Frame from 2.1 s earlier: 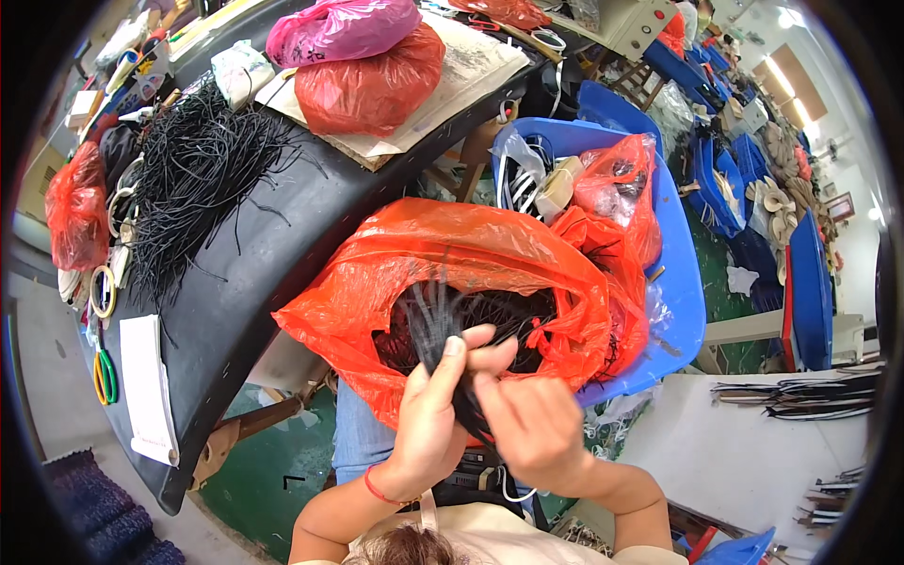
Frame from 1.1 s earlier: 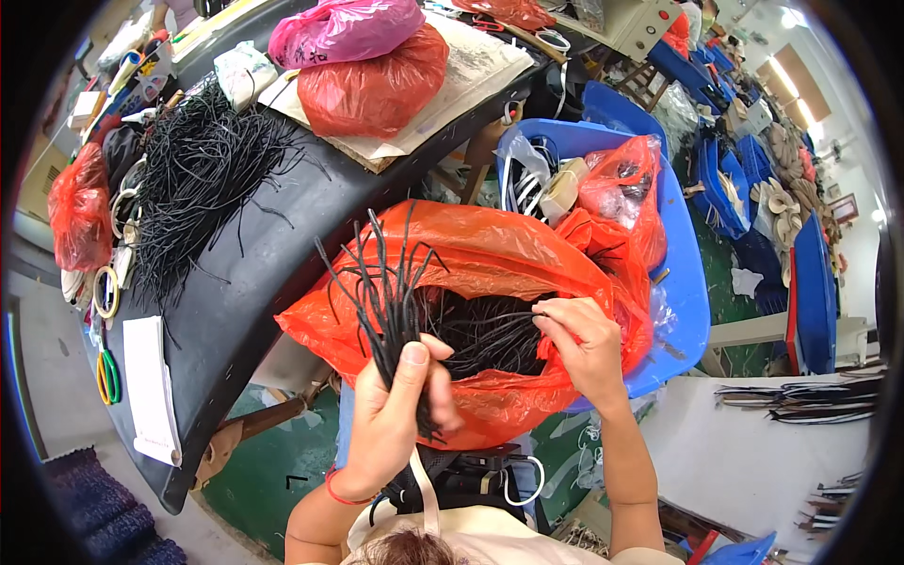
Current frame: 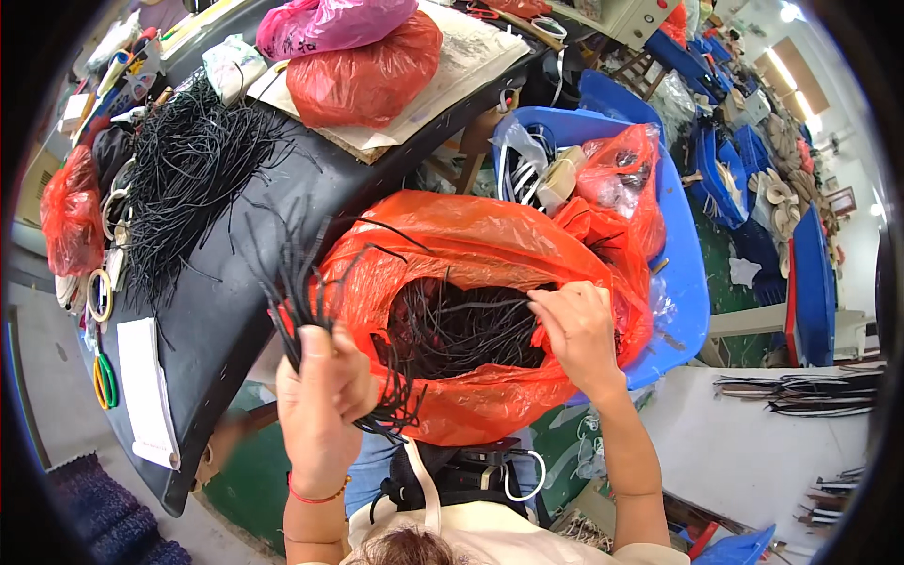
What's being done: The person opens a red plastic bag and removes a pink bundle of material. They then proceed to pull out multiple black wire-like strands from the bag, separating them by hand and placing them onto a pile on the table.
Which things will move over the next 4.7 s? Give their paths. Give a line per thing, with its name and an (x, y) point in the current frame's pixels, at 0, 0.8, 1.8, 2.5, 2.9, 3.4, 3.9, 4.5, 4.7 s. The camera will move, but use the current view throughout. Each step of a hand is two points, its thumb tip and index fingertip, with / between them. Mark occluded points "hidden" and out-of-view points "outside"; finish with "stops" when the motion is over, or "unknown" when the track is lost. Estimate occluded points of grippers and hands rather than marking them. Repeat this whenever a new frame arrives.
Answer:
bundle of black cords: (308, 325) (255, 322) (469, 293) (326, 315) (328, 312) (360, 311) (447, 316) (145, 344) (183, 324)
left hand: (310, 324)/(349, 348) (230, 311)/(271, 328) (489, 301)/(505, 295) (332, 301)/(362, 324) (325, 305)/(352, 327) (368, 308)/(397, 332) (457, 322)/(485, 302) (118, 330)/(142, 331) (181, 315)/(214, 323)
right hand: (535, 311)/(537, 300) (492, 358)/(490, 345) (517, 294)/(498, 291) (515, 341)/(518, 333) (517, 341)/(512, 338) (542, 309)/(540, 300) (483, 344)/(490, 349) (487, 355)/(486, 341) (467, 346)/(469, 336)

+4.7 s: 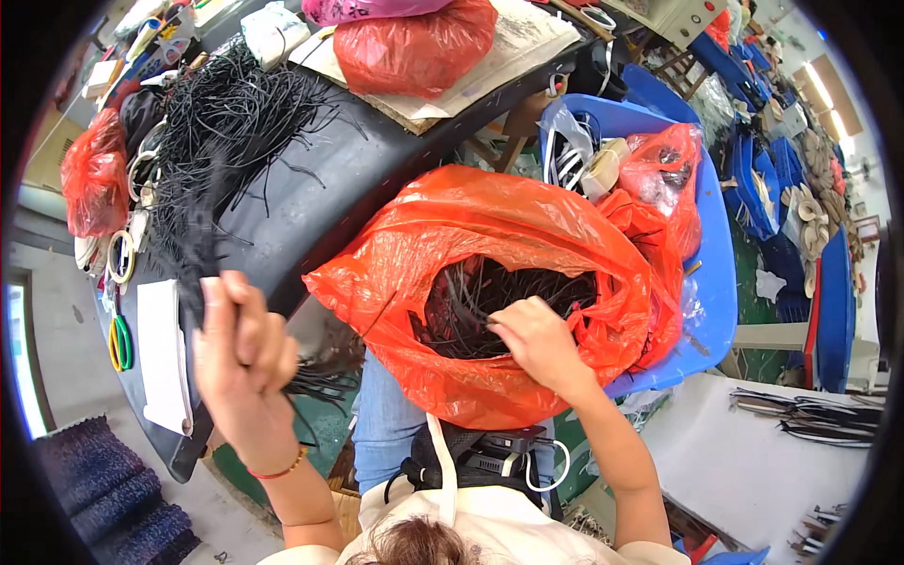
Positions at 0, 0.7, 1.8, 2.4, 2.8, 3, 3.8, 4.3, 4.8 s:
bundle of black cords: (209, 290) (175, 343) (304, 350) (319, 329) (468, 279) (509, 304) (419, 327) (468, 337) (219, 317)
left hand: (207, 280)/(243, 290) (149, 326)/(186, 273) (327, 347)/(370, 357) (348, 318)/(383, 329) (507, 283)/(537, 280) (526, 315)/(552, 325) (426, 304)/(460, 325) (479, 327)/(515, 335) (226, 306)/(254, 309)
right hand: (501, 329)/(504, 319) (487, 320)/(498, 313) (523, 311)/(523, 300) (544, 288)/(547, 283) (604, 296)/(594, 298) (586, 276)/(570, 281) (585, 296)/(584, 281) (515, 396)/(515, 383) (507, 323)/(503, 309)

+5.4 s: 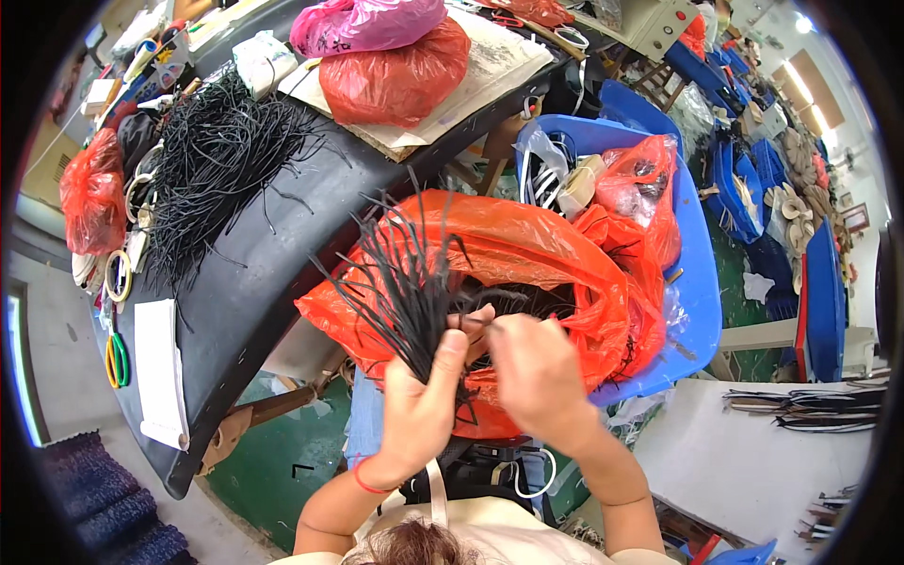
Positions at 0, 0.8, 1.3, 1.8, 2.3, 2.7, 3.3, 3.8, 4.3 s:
bundle of black cords: (421, 339) (54, 175) (207, 173) hidden hidden hidden hidden hidden hidden
bundle of black cords: hidden hidden hidden (437, 334) (303, 323) (342, 331) (359, 326) (431, 330) (336, 315)
left hand: (454, 336)/(474, 320) (84, 167)/(90, 152) (204, 190)/(188, 149) (441, 326)/(476, 338) (310, 324)/(344, 330) (359, 328)/(390, 336) (371, 326)/(399, 332) (424, 335)/(442, 344) (349, 315)/(381, 335)
right hand: (499, 338)/(504, 331) (463, 325)/(466, 318) (478, 322)/(483, 319) (468, 387)/(475, 389) (431, 337)/(453, 332) (459, 323)/(468, 328) (446, 349)/(457, 346) (474, 381)/(470, 373) (505, 306)/(516, 311)

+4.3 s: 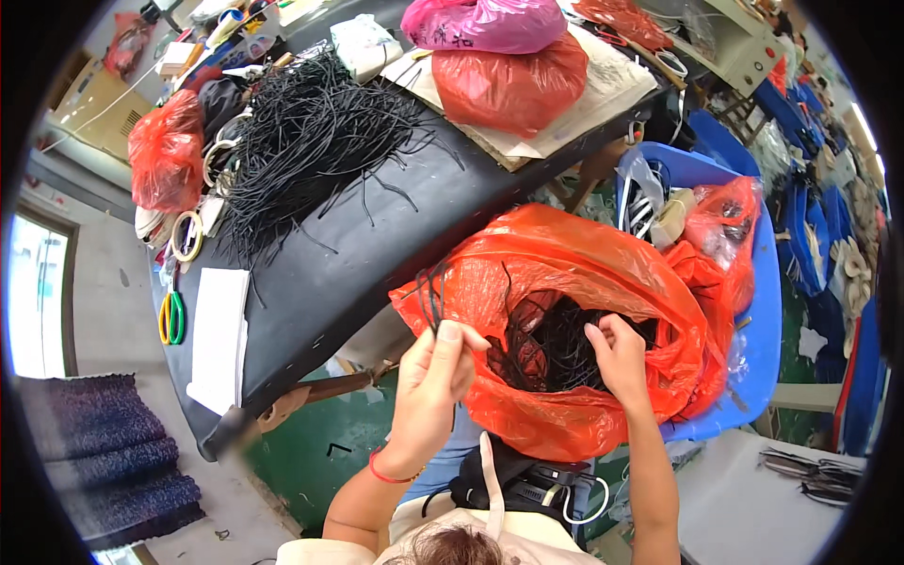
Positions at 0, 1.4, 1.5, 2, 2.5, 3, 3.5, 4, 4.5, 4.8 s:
bundle of black cords: (435, 322) (355, 297) (368, 303) (612, 319) (499, 336) (451, 304) (606, 342) (374, 277) (425, 282) (581, 313)
left hand: (450, 325)/(479, 348) (346, 293)/(377, 319) (358, 299)/(391, 324) (615, 337)/(632, 333) (483, 334)/(499, 373) (461, 318)/(487, 341) (586, 355)/(592, 360) (356, 273)/(392, 284) (428, 295)/(464, 310) (583, 338)/(596, 342)
right hand: (588, 329)/(597, 335) (578, 343)/(593, 344) (579, 344)/(591, 346) (642, 379)/(645, 369) (639, 317)/(636, 323) (633, 365)/(633, 364) (645, 329)/(634, 326) (606, 351)/(608, 344) (619, 331)/(623, 324) (653, 351)/(659, 340)

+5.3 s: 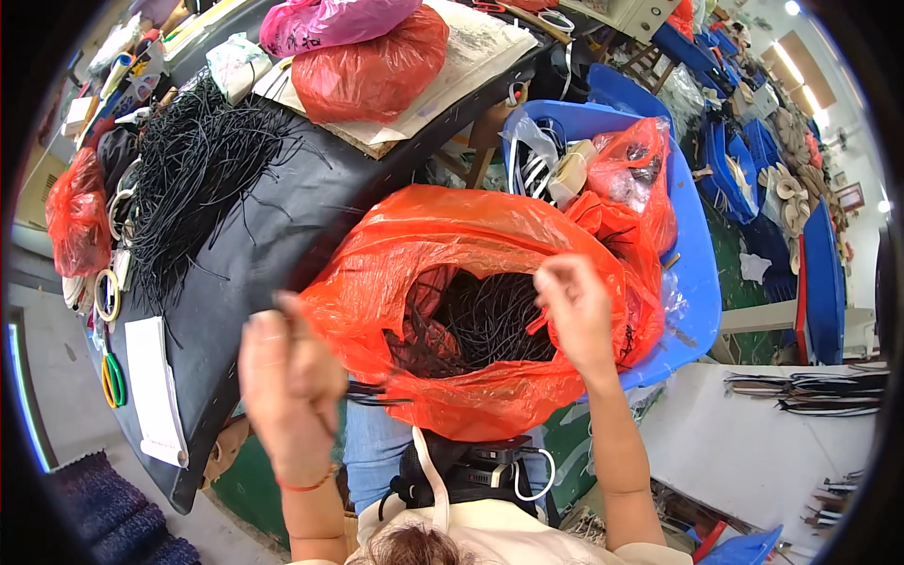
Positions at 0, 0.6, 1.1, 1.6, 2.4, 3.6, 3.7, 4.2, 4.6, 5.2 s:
bundle of black cords: (290, 325) (356, 313) (529, 270) (334, 296) (275, 302) (362, 299) (415, 295) (265, 324) (331, 307) (342, 321)
left hand: (270, 320)/(307, 321) (357, 320)/(385, 345) (534, 289)/(551, 290) (316, 308)/(350, 337) (263, 309)/(307, 328) (356, 306)/(384, 323) (402, 312)/(436, 325) (256, 320)/(290, 352) (343, 319)/(373, 342) (352, 322)/(379, 335)
right hand: (532, 281)/(536, 280) (535, 333)/(543, 342) (579, 337)/(584, 336) (542, 286)/(534, 275) (484, 289)/(499, 298) (456, 360)/(460, 343) (433, 343)/(434, 322) (515, 275)/(504, 263) (544, 294)/(540, 284) (502, 304)/(500, 297)

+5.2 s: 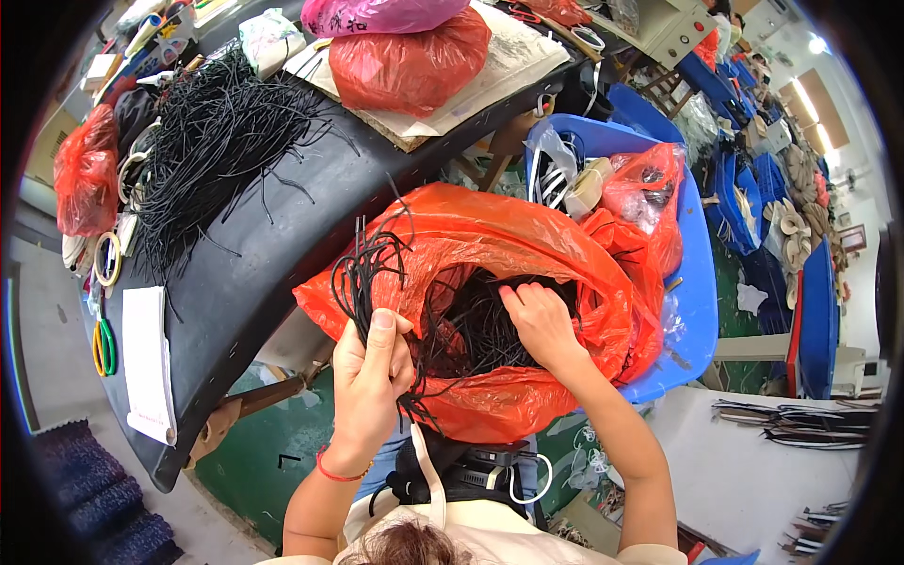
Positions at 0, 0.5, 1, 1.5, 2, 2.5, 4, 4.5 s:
bundle of black cords: (367, 308) (398, 280) (268, 279) (398, 287) (352, 287) (339, 291) (242, 281) (462, 237)
left hand: (379, 310)/(404, 326) (423, 274)/(451, 281) (257, 268)/(294, 288) (418, 292)/(446, 315) (369, 292)/(400, 307) (342, 286)/(369, 308) (228, 277)/(263, 286) (497, 260)/(523, 263)
right hand: (516, 310)/(515, 303) (523, 311)/(524, 293) (530, 285)/(524, 271) (587, 284)/(581, 277) (544, 278)/(534, 279) (567, 292)/(570, 283) (555, 293)/(556, 281) (634, 251)/(623, 235)

